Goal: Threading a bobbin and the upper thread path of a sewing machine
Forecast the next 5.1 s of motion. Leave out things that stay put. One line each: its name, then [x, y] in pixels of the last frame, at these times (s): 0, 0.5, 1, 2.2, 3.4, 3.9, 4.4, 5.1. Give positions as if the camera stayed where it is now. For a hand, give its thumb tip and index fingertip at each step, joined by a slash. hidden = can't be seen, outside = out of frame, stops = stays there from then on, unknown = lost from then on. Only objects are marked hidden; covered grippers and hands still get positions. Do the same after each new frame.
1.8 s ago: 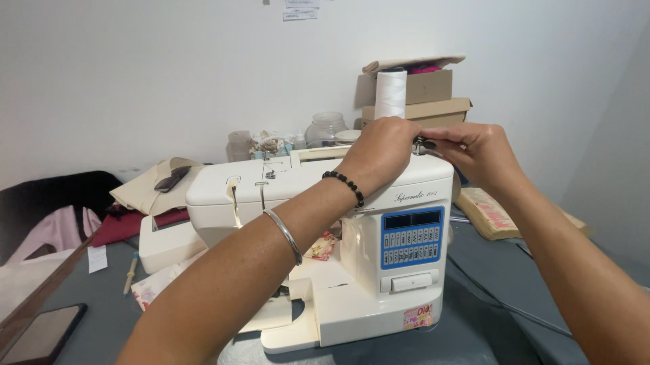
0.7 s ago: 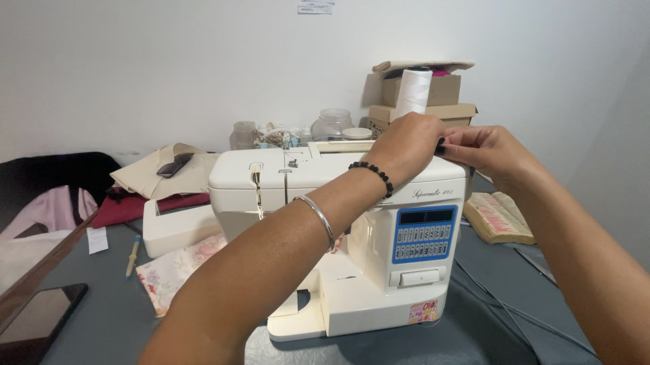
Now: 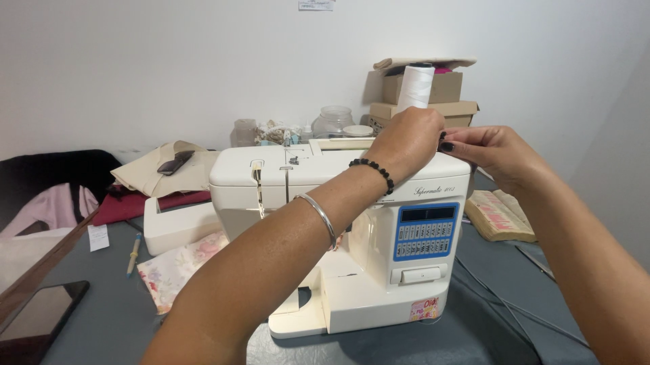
white thread strand: hidden hidden hidden hidden hidden hidden [428, 285] [402, 196]
left hand: [434, 127]/[429, 148] [434, 131]/[431, 149] [431, 133]/[432, 150] [416, 142]/[423, 151] [331, 232]/[330, 234] [299, 296]/[300, 302] outside [382, 239]/[405, 248]
right hand: [440, 148]/[438, 142] [441, 150]/[441, 146] [440, 148]/[439, 145] [465, 145]/[440, 133] [446, 140]/[442, 138] [465, 155]/[474, 156] unknown

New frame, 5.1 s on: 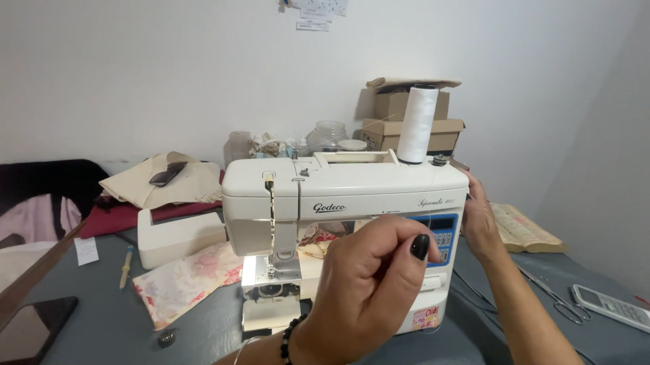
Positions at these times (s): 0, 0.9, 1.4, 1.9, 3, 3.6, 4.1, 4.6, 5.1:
white thread strand: [433, 208] [412, 198] [421, 236] [348, 175] [369, 187] [372, 185] [378, 186] stops
left hand: [417, 247]/[434, 256] [368, 227]/[386, 235] [354, 285]/[372, 292] [163, 194]/[207, 207] [275, 217]/[251, 246] [272, 211]/[250, 237] [282, 219]/[258, 244] [276, 209]/[255, 237] [274, 218]/[249, 244]
right hand: [464, 201]/[455, 171] [440, 158]/[424, 159] [488, 193]/[466, 201] [606, 146]/[598, 151] [456, 163]/[452, 162] [444, 153]/[438, 156] [467, 167]/[462, 166] [446, 153]/[435, 153] [468, 161]/[463, 162]

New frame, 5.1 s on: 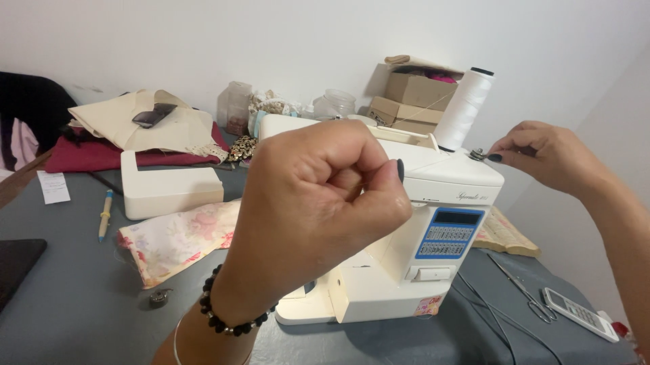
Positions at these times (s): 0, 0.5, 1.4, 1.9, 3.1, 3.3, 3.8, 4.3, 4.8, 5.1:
white thread strand: [432, 163] [435, 164] [462, 181] [563, 265] [510, 191] [502, 192] [487, 183] [484, 178] hidden hidden
left hand: [385, 179]/[366, 205] [387, 178]/[366, 203] [436, 219]/[412, 247] [594, 331]/[586, 337] [490, 232]/[477, 253] [479, 232]/[471, 249] [459, 219]/[452, 218] [462, 224]/[455, 221] [465, 229]/[465, 215] [463, 230]/[461, 216]
right hand: [499, 156]/[492, 156] [477, 148]/[469, 148] [493, 157]/[491, 163] [475, 151]/[470, 158] [523, 182]/[514, 167] [645, 167]/[627, 154] outside [571, 134]/[497, 107] [557, 136]/[493, 108] [550, 136]/[491, 111]

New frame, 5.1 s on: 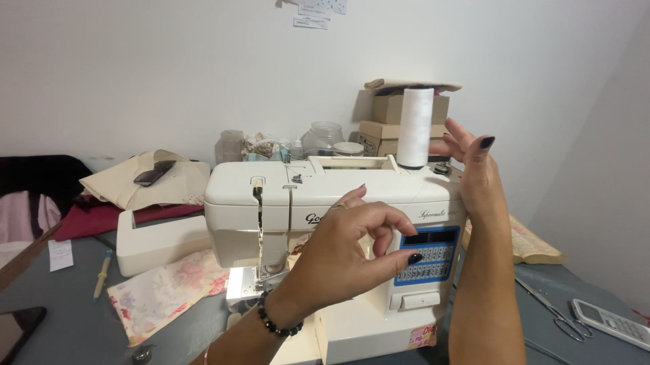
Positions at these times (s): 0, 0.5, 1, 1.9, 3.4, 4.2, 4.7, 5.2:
left hand: [413, 252]/[407, 238] [413, 255]/[413, 231] [415, 256]/[408, 241] [416, 261]/[416, 237] [423, 276]/[423, 228] [412, 266]/[414, 209] [416, 265]/[415, 209] [415, 268]/[417, 220]
right hand: [490, 140]/[448, 121] [485, 141]/[444, 125] [483, 140]/[432, 126] [480, 140]/[425, 136] [479, 139]/[425, 137] [465, 152]/[451, 160] [484, 196]/[468, 186] [464, 124]/[426, 123]

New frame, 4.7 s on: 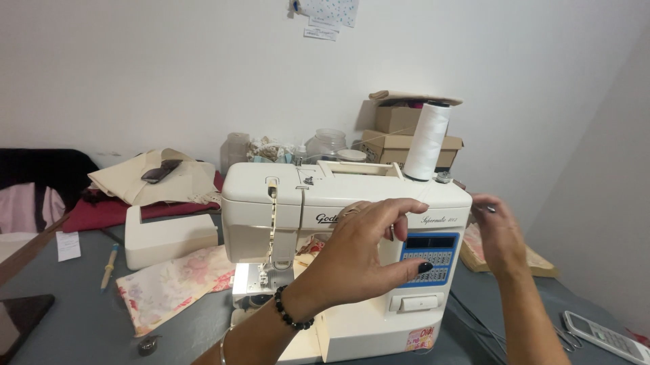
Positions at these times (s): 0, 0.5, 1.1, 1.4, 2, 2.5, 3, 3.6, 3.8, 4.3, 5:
left hand: [418, 264]/[419, 212] [417, 267]/[420, 223] [430, 282]/[430, 226] [422, 267]/[426, 224] [411, 265]/[413, 221] [412, 261]/[412, 216] [415, 265]/[415, 215] [420, 272]/[419, 219] stops
right hand: [482, 205]/[466, 196] [465, 137]/[429, 134] [483, 193]/[469, 193] [536, 159]/[491, 163] [476, 187]/[459, 199] [420, 152]/[432, 122] [411, 146]/[423, 116] [413, 146]/[423, 123] [414, 147]/[423, 124] [414, 149]/[422, 117] [414, 142]/[424, 116]

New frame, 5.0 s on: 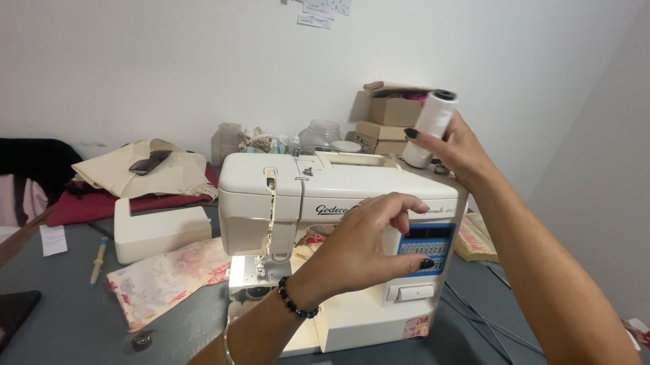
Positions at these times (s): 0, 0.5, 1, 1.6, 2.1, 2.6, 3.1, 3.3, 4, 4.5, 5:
white thread spool: [430, 129] [421, 130] [425, 128] [421, 127] [423, 129] [427, 132] [425, 132] [421, 131] [421, 128] [416, 127] [425, 130]

